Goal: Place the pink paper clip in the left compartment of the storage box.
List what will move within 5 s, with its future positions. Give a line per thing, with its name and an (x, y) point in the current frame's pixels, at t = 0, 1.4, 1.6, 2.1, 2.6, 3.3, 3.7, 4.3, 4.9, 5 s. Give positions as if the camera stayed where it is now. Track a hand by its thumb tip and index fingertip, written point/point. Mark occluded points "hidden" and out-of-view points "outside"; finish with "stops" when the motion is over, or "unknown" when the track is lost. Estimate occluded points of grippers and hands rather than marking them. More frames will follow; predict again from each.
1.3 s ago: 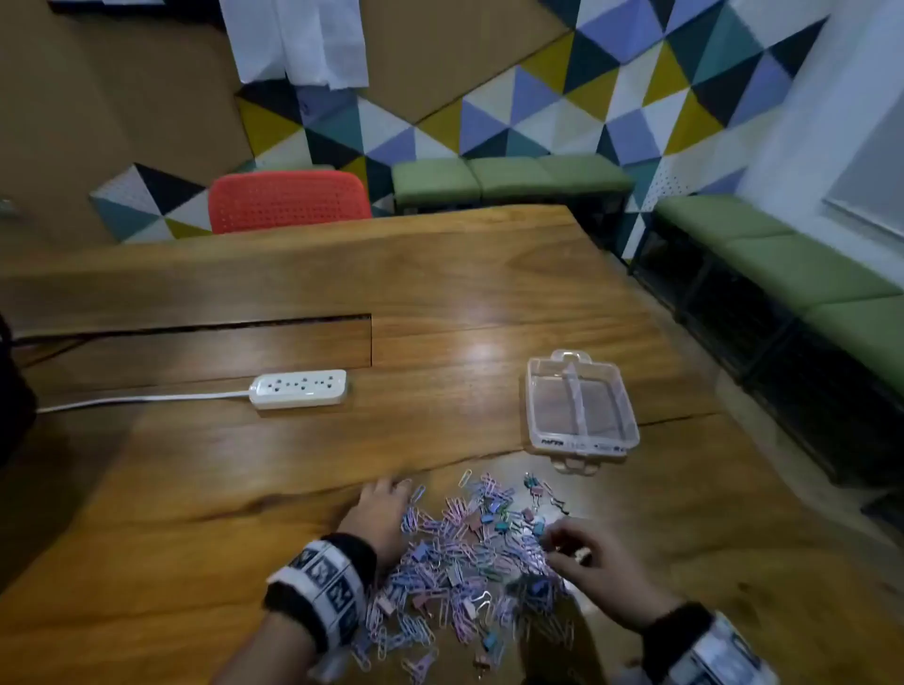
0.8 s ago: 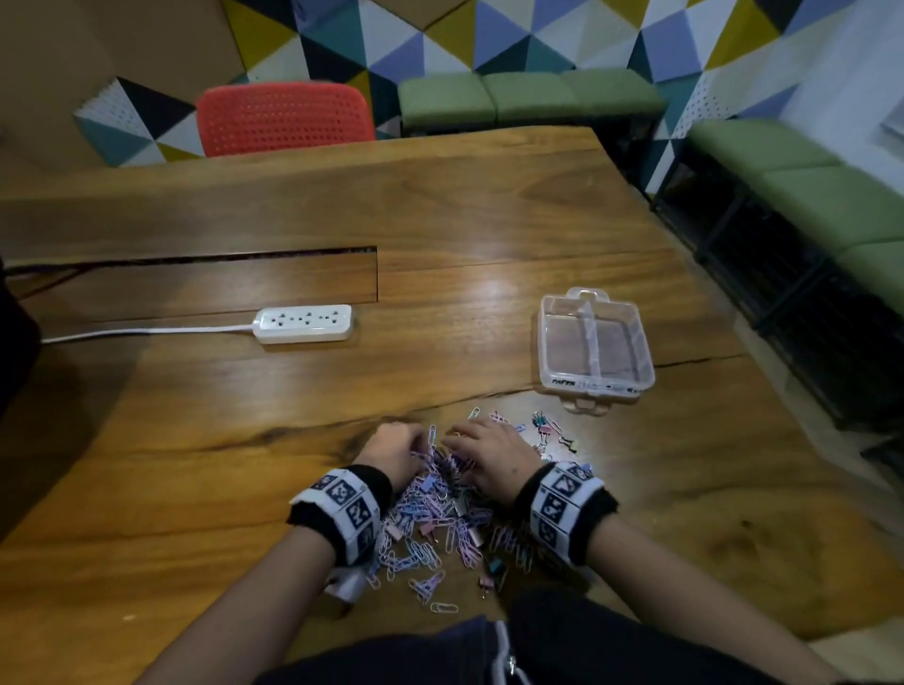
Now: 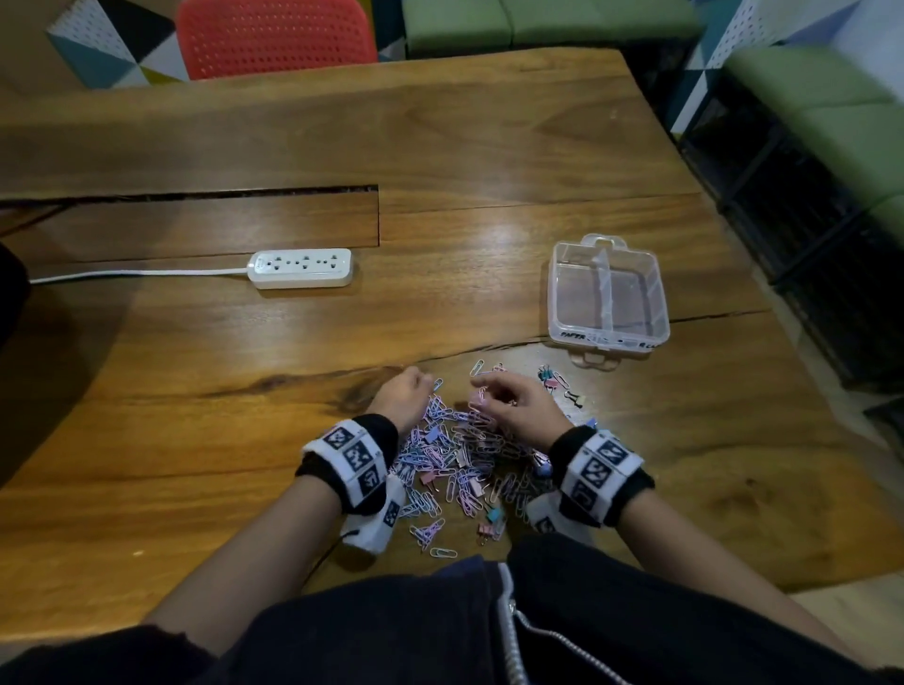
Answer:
small bunch of pink paper clips: hidden hidden hidden (542, 411) (541, 415) (539, 421) (590, 313) (578, 295) hidden hidden
bunch of blue and pink paper clips: hidden hidden hidden hidden (439, 432) (445, 416) (449, 407) (540, 309) (579, 299) (579, 299)
left hand: (431, 370)/(433, 392) (481, 404)/(477, 412) (504, 460)/(464, 409) (497, 424)/(481, 439) (467, 390)/(468, 408) (492, 446)/(471, 440) (471, 377)/(474, 390) (544, 269)/(564, 296) (492, 340)/(511, 331) (478, 376)/(500, 355)
right hand: (480, 403)/(468, 388) (503, 428)/(508, 431) (522, 406)/(528, 418) (529, 408)/(532, 424) (496, 445)/(504, 429) (528, 420)/(538, 434) (583, 303)/(576, 308) (624, 299)/(607, 289) (580, 404)/(577, 390) (559, 416)/(555, 391)

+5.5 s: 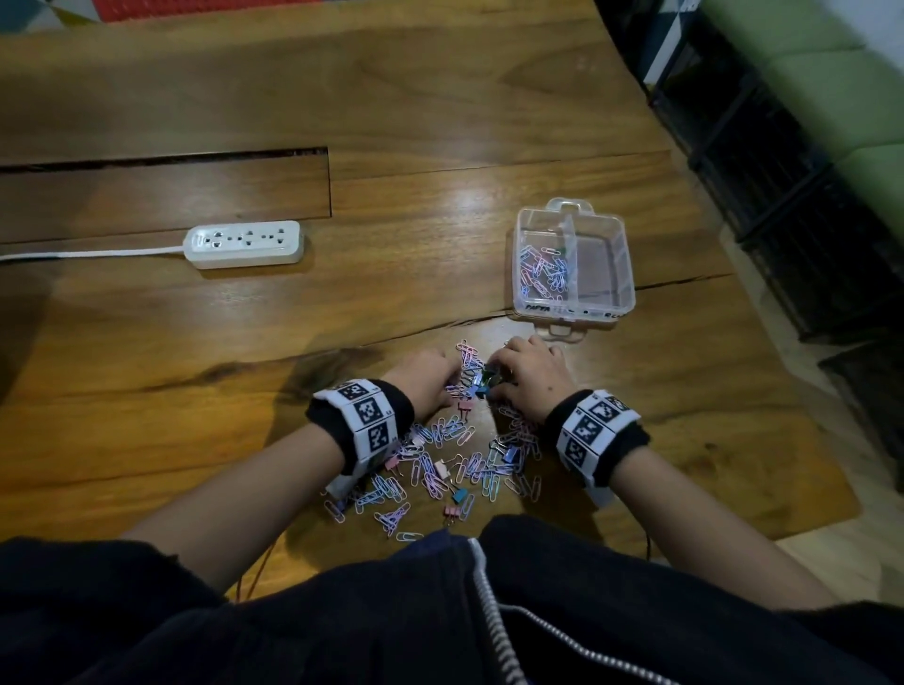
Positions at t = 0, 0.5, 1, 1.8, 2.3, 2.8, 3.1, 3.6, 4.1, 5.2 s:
bunch of pastel paper clips: hidden (445, 368) (432, 369) hidden hidden hidden hidden (447, 341) (427, 357) hidden
few pastel paper clips: hidden hidden hidden hidden (536, 354) (538, 369) (527, 391) (533, 378) (539, 364) hidden
left hand: (457, 393)/(455, 375) (449, 378)/(454, 367) (449, 349)/(446, 360) (474, 391)/(467, 373) (451, 355)/(448, 365) (487, 330)/(469, 348) (494, 370)/(464, 358) (451, 333)/(452, 335) (450, 370)/(439, 373) (455, 377)/(443, 382)
right hand: (484, 384)/(485, 359) (501, 376)/(511, 381) (535, 373)/(521, 376) (502, 402)/(505, 387) (526, 362)/(523, 350) (537, 338)/(531, 360) (507, 406)/(516, 392) (496, 394)/(503, 383) (523, 368)/(520, 364) (504, 407)/(503, 408)

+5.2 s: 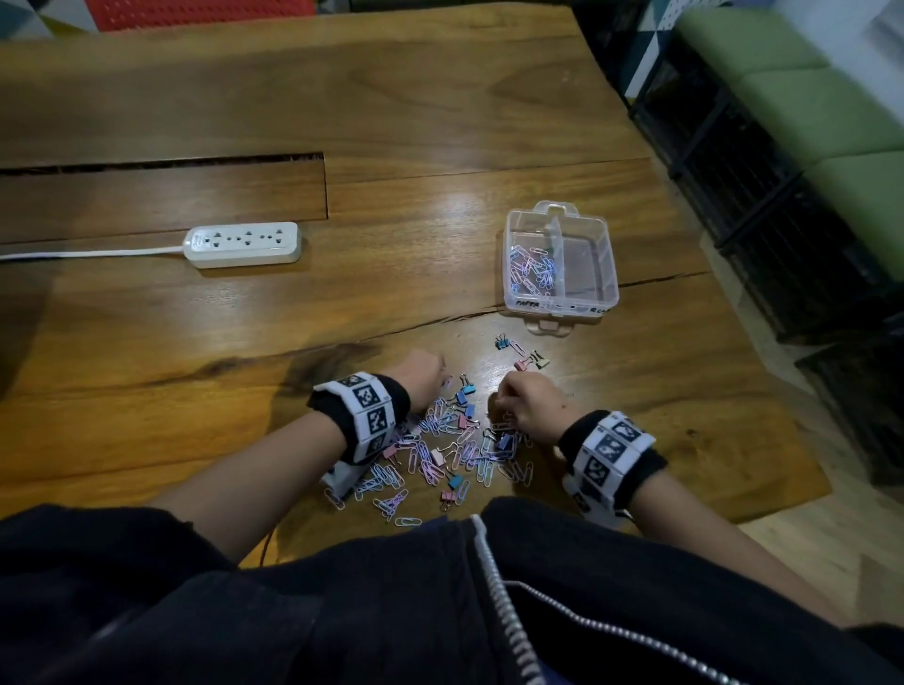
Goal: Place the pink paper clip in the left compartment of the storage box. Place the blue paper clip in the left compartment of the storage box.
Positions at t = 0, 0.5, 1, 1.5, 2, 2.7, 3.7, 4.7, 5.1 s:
bunch of pastel paper clips: hidden hidden hidden (437, 345) (538, 260) hidden hidden hidden hidden
few pastel paper clips: hidden hidden hidden (535, 421) (571, 352) (551, 276) hidden hidden hidden
left hand: (450, 368)/(438, 375) (454, 436)/(444, 400) (449, 425)/(443, 413) (446, 313)/(451, 331) (533, 189)/(530, 243) (518, 355)/(535, 346) (528, 360)/(520, 373) (518, 390)/(511, 383) (526, 398)/(504, 372)
right hand: (497, 396)/(496, 397) (516, 380)/(532, 397) (502, 429)/(515, 418) (521, 396)/(528, 410) (570, 338)/(559, 346) (561, 277)/(546, 270) (544, 395)/(547, 386) (584, 385)/(574, 382) (546, 399)/(559, 384)

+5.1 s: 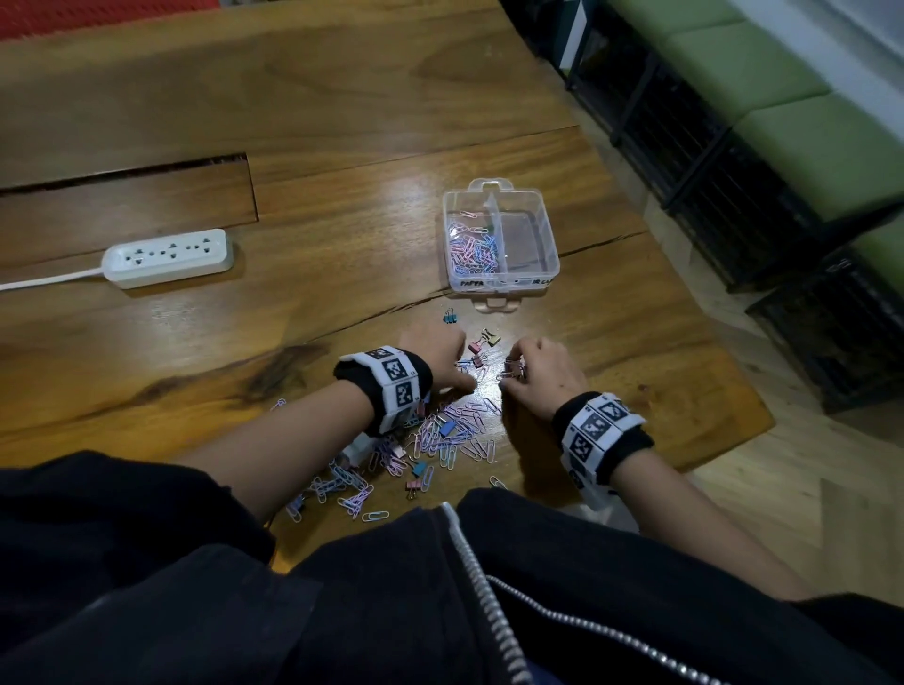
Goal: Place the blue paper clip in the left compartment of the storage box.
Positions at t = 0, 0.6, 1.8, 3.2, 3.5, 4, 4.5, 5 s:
handful of pastel paper clips: hidden hidden hidden (442, 396) (400, 394) (397, 396) (393, 397) (390, 399)
left hand: (480, 377)/(457, 354) (471, 363)/(455, 373) (492, 381)/(477, 374) (466, 374)/(459, 388) (418, 379)/(420, 376) (459, 456)/(401, 441) (428, 414)/(412, 424) (405, 380)/(405, 397)
right hand: (501, 376)/(513, 359) (503, 360)/(506, 356) (532, 361)/(539, 368) (516, 392)/(517, 402) (468, 436)/(485, 402) (478, 420)/(479, 414) (519, 403)/(500, 406) (481, 485)/(483, 445)

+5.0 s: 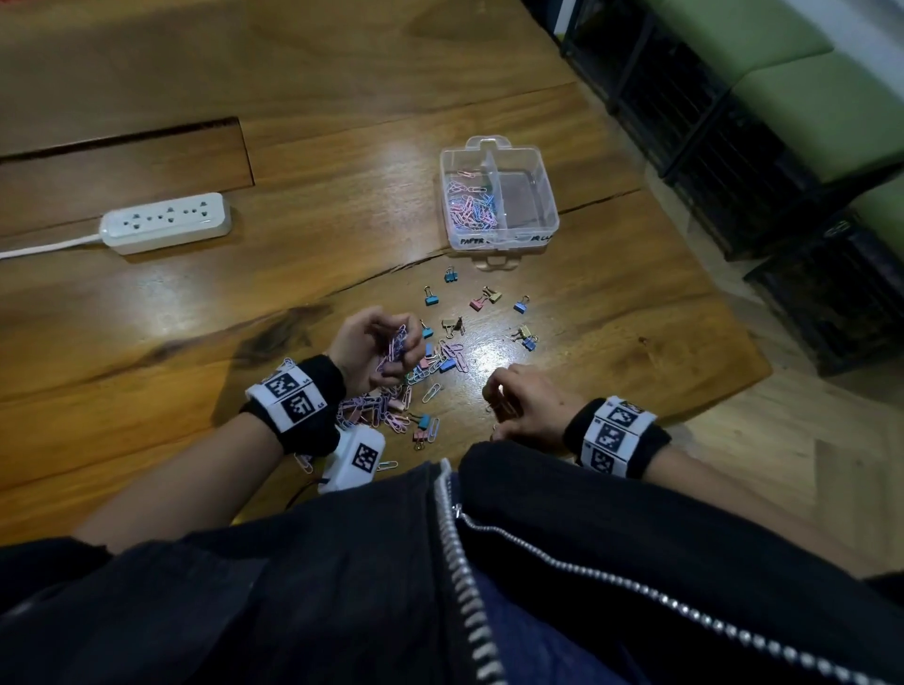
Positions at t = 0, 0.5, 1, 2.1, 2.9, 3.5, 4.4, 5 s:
handful of pastel paper clips: (395, 346) (417, 361) (437, 374) (438, 338) (416, 334) (398, 331) hidden hidden
small bunch of pink and purple paper clips: hidden hidden hidden hidden (528, 362) hidden hidden (483, 336)
left hand: (410, 327)/(410, 343) (449, 395)/(423, 388) (461, 359)/(451, 370) (452, 318)/(454, 326) (471, 355)/(461, 346) (416, 311)/(410, 311) (445, 337)/(433, 339) (416, 317)/(407, 327)
right hand: (487, 433)/(487, 397) (481, 380)/(489, 379) (558, 382)/(547, 393) (508, 389)/(518, 391) (532, 361)/(513, 361) (499, 373)/(504, 380) (464, 376)/(468, 370) (466, 321)/(465, 326)

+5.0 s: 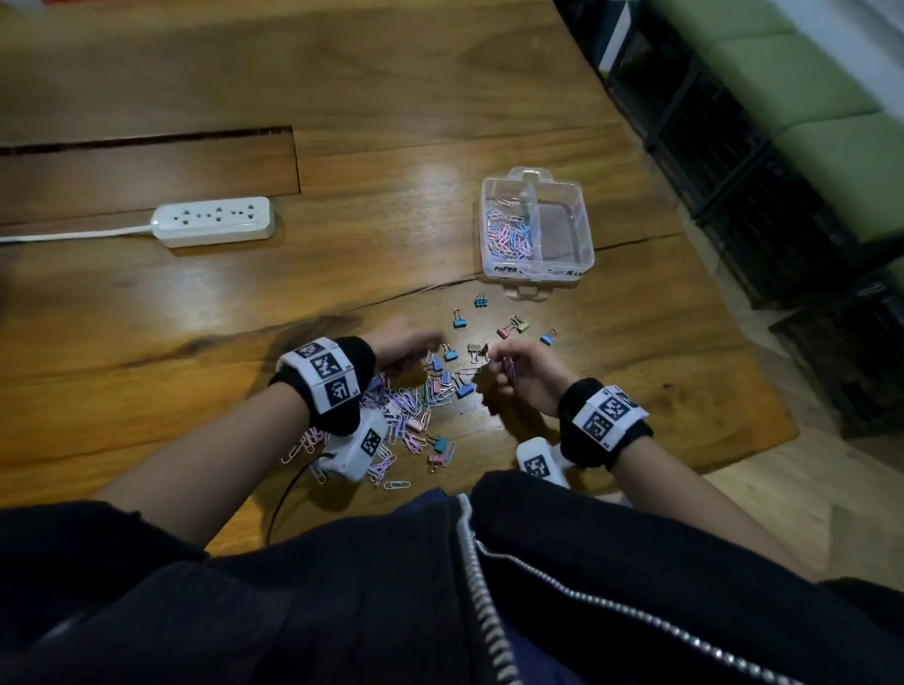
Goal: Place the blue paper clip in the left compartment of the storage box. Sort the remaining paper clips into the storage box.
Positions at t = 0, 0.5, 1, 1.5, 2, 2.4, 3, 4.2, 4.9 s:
small bunch of pink and purple paper clips: (508, 367) (509, 313) (509, 263) (509, 215) hidden hidden hidden hidden hidden
left hand: (445, 341)/(436, 350) (450, 396)/(448, 382) (456, 371)/(448, 379) (462, 238)/(454, 239) (537, 210)/(529, 220) (438, 311)/(447, 299) (452, 411)/(436, 376) (392, 353)/(394, 365) (425, 396)/(405, 392)
right hand: (493, 349)/(493, 355) (469, 374)/(469, 372) (495, 363)/(501, 373) (512, 205)/(506, 215) (533, 286)/(525, 282) (443, 395)/(449, 373) (527, 302)/(528, 296) (455, 375)/(438, 377) (437, 407)/(439, 390)

